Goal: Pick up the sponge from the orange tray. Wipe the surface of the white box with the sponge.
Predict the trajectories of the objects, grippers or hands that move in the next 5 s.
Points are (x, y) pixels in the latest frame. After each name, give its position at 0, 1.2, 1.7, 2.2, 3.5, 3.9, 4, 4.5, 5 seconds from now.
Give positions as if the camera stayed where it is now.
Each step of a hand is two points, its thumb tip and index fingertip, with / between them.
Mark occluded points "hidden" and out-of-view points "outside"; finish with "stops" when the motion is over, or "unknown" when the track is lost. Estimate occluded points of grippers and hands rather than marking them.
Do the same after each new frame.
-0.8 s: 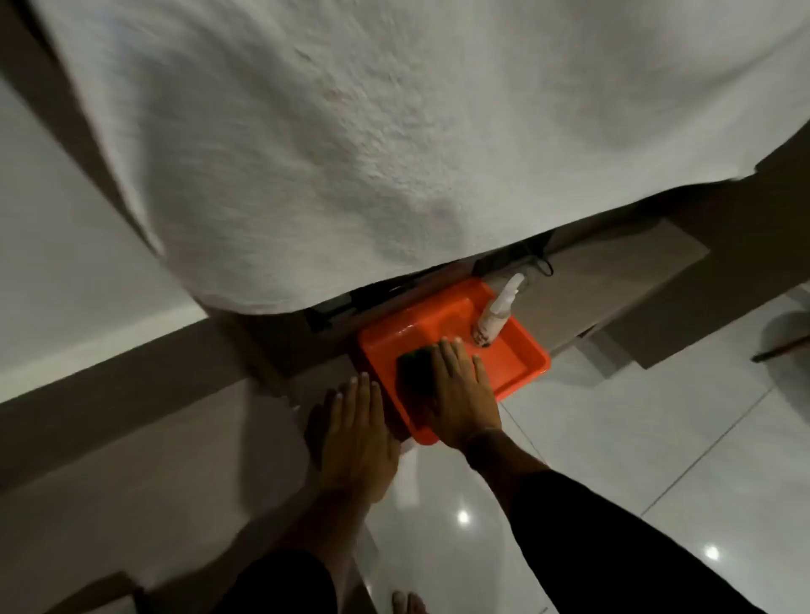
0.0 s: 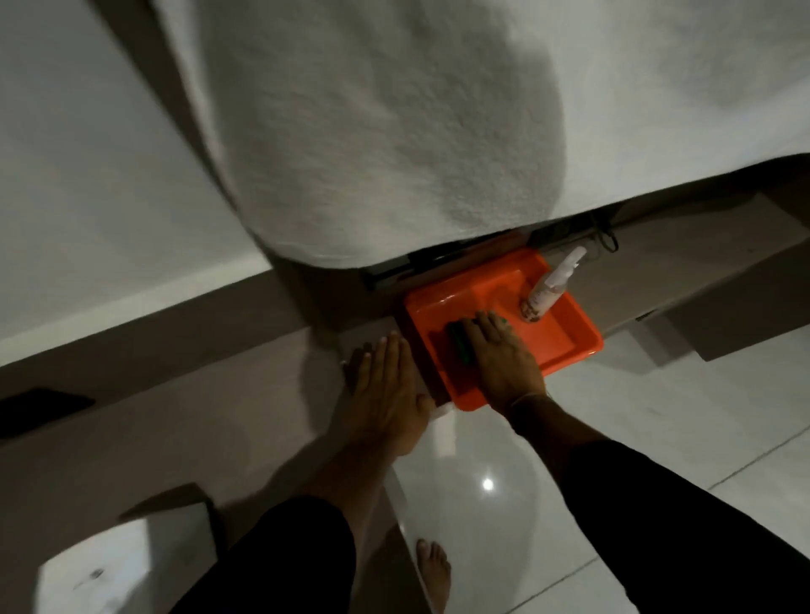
green sponge: (466, 342) outside outside outside outside outside outside outside (226, 547)
left hand: (426, 390)/(400, 342) outside/(61, 543) unknown
right hand: (469, 345)/(465, 319) outside/(54, 559) unknown

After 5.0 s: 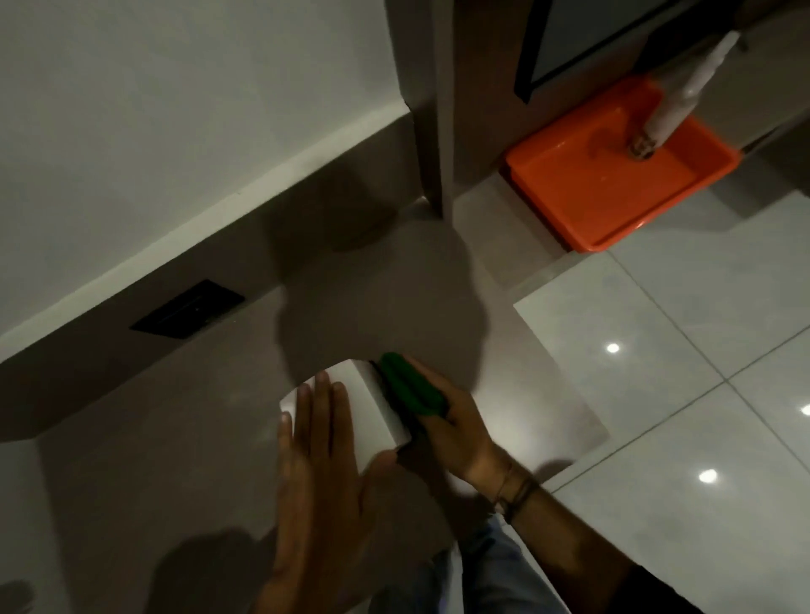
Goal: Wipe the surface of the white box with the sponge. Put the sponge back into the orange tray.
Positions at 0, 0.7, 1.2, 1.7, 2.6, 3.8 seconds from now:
green sponge: (411, 385) (400, 402) (404, 427) (397, 404) (395, 371) (584, 159)
left hand: (382, 449)/(334, 386) (389, 439)/(332, 388) (388, 439)/(332, 389) (386, 447)/(337, 391) (383, 435)/(330, 387) (552, 225)/(513, 206)
right hand: (420, 404)/(409, 358) (407, 430)/(398, 380) (410, 445)/(403, 392) (413, 412)/(405, 378) (407, 386)/(402, 355) (579, 180)/(568, 151)

